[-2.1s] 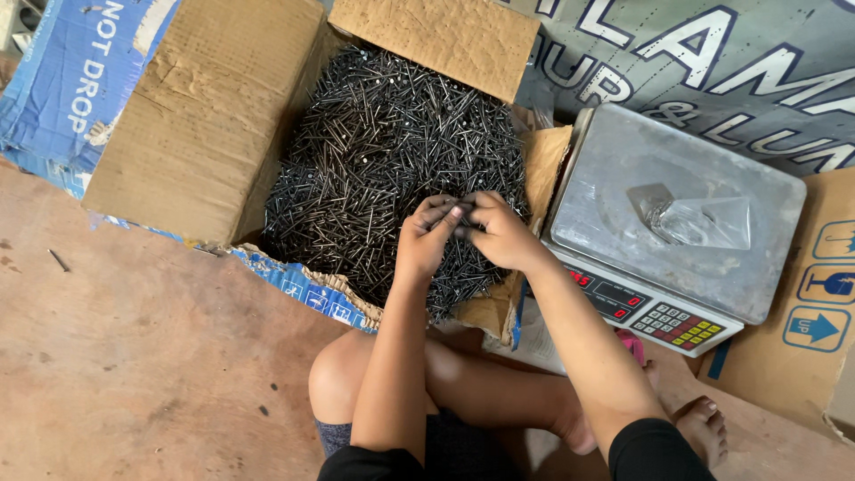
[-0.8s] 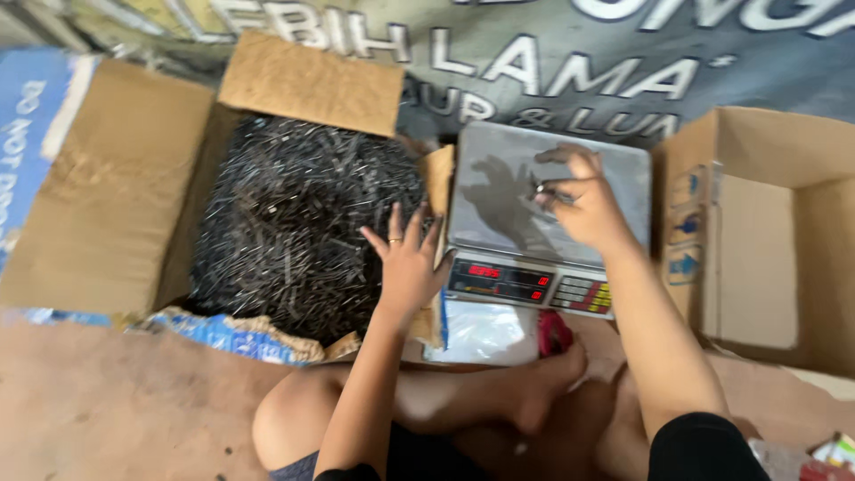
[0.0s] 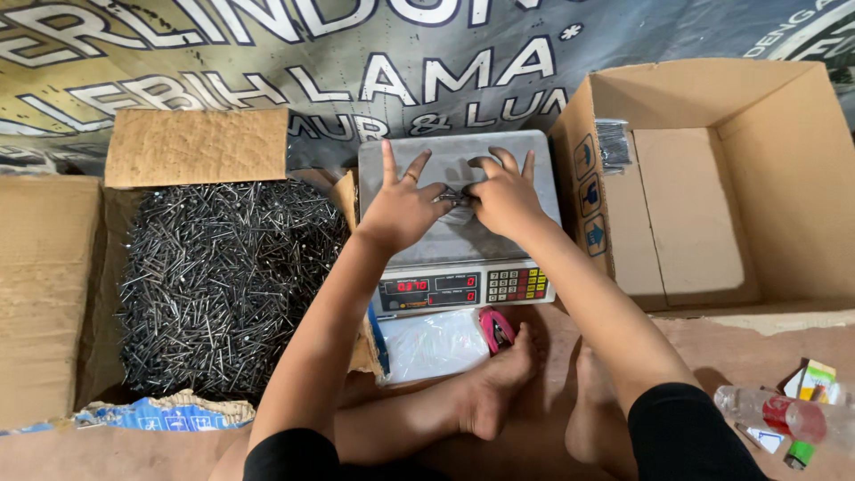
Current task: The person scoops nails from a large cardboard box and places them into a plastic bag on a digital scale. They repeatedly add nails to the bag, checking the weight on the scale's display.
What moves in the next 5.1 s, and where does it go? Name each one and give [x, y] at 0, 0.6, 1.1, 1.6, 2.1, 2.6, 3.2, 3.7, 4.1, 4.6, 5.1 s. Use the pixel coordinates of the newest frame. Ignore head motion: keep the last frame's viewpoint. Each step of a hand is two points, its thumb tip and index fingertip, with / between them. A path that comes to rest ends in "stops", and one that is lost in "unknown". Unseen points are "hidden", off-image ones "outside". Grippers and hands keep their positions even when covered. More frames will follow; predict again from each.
left hand: [428, 210]/[447, 207] [424, 206]/[448, 203] [429, 203]/[447, 203] [427, 200]/[443, 201] [428, 204]/[446, 201] [428, 201]/[447, 200] [429, 201]/[438, 203] [424, 196]/[434, 198] stops

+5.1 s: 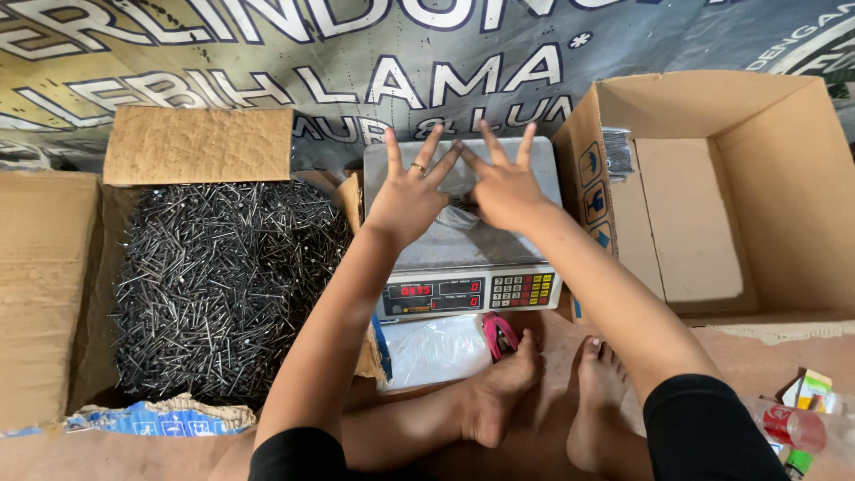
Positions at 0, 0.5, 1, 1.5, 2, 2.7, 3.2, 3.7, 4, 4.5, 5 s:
bunch of dark metal nails: hidden hidden hidden hidden hidden [298, 259] [294, 270] [279, 282] [277, 284] [258, 274] [255, 277]
left hand: [436, 201]/[441, 199] [348, 256]/[344, 228] [261, 319]/[234, 285] [264, 305]/[226, 272] [269, 303]/[232, 272] [270, 308]/[225, 278] [261, 293]/[251, 280] [267, 288]/[266, 276] [251, 286]/[254, 282] [247, 286]/[250, 279] [260, 284]/[263, 279]
right hand: [477, 211]/[477, 204] [488, 234]/[480, 213] [330, 311]/[327, 288] [283, 286]/[302, 252] [277, 273]/[298, 254] [289, 264]/[300, 260] [290, 275]/[297, 269] [285, 291]/[292, 292] [280, 293]/[288, 295] [264, 270]/[262, 273] [262, 269]/[252, 270]

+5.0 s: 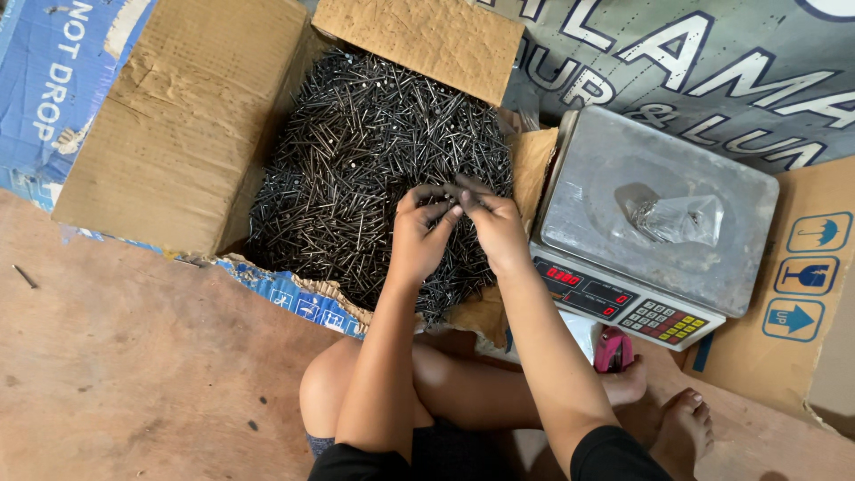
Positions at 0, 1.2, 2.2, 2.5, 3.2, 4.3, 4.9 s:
bunch of dark metal nails: [452, 196] [452, 202] [490, 193] [447, 202] [455, 176] [425, 184] [462, 185]
left hand: [458, 207]/[458, 202] [458, 205]/[457, 205] [452, 197]/[430, 175] [399, 185]/[370, 164] [393, 184]/[364, 165] [394, 186]/[371, 167] [409, 187]/[397, 173]
right hand: [460, 192]/[447, 187] [459, 234]/[467, 212] [482, 203]/[492, 201] [447, 219]/[446, 215] [453, 181]/[451, 184] [433, 194]/[435, 198] [461, 203]/[459, 199]

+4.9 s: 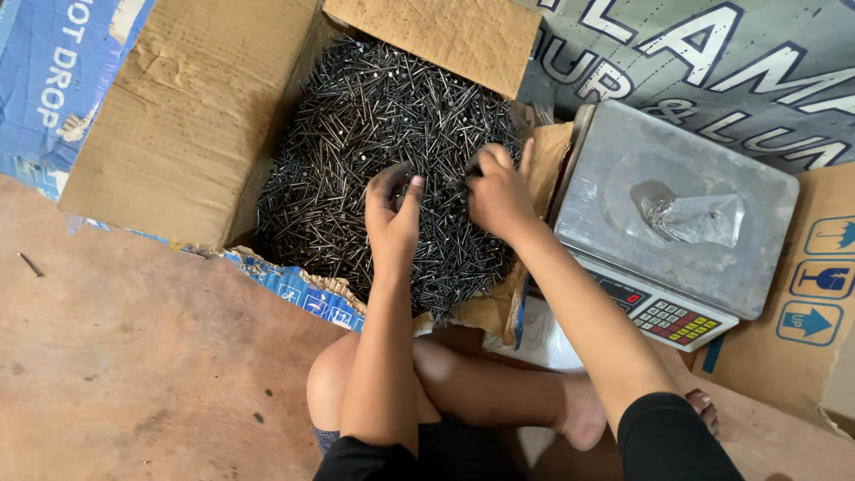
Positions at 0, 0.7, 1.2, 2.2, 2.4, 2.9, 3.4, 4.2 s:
bunch of dark metal nails: [472, 178] [475, 192] [487, 191] [490, 187] [501, 190] [632, 204] [734, 214] [699, 212]
left hand: [419, 180]/[407, 164] [471, 202]/[464, 193] [449, 194]/[445, 192] [482, 201]/[481, 191] [486, 217]/[480, 186] [514, 228]/[513, 204] [704, 229]/[731, 221] [704, 205]/[710, 209]
right hand: [471, 196]/[468, 192] [472, 207]/[477, 201] [482, 199]/[488, 194] [479, 199]/[482, 192] [490, 200]/[491, 191] [610, 213]/[618, 209] [726, 205]/[738, 195] [709, 221]/[711, 210]

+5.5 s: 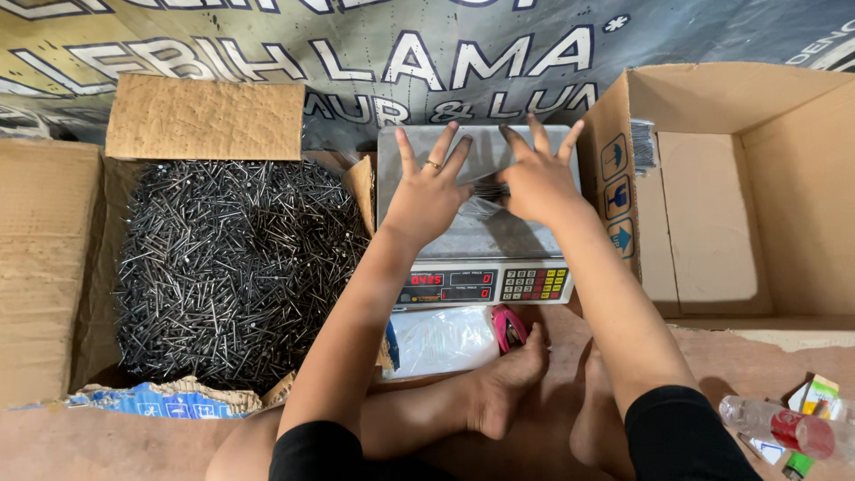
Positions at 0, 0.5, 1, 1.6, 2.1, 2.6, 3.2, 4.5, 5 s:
left hand: [460, 193]/[466, 190] [422, 219]/[429, 185] [287, 305]/[232, 262] [275, 288]/[209, 250] [269, 283]/[201, 249] [267, 283]/[199, 250] [269, 280]/[201, 249] [273, 292]/[205, 251] [284, 296]/[220, 248]
right hand: [499, 200]/[498, 188] [493, 195]/[492, 166] [342, 280]/[342, 254] [304, 253]/[306, 230] [287, 248]/[295, 241] [276, 242]/[286, 244] [278, 241]/[288, 242] [296, 278]/[269, 247] [280, 262]/[283, 254]

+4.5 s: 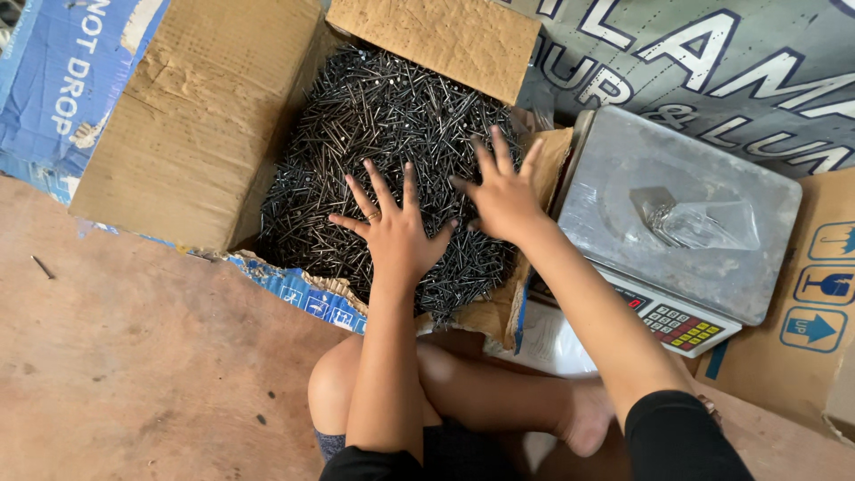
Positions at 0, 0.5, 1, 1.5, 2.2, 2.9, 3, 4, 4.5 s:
left hand: [449, 233]/[405, 164] [456, 240]/[418, 166] [457, 244]/[422, 168] [459, 241]/[425, 168] [465, 217]/[464, 200] [459, 221]/[469, 192] [460, 222]/[470, 198] [458, 204]/[452, 204] [464, 219]/[468, 207]
right hand: [465, 226]/[451, 183] [455, 203]/[457, 195] [469, 197]/[466, 203] [477, 201]/[476, 204] [469, 208]/[471, 200] [467, 197]/[468, 191] [470, 199]/[471, 196] [473, 205]/[475, 199] [466, 206]/[474, 201]

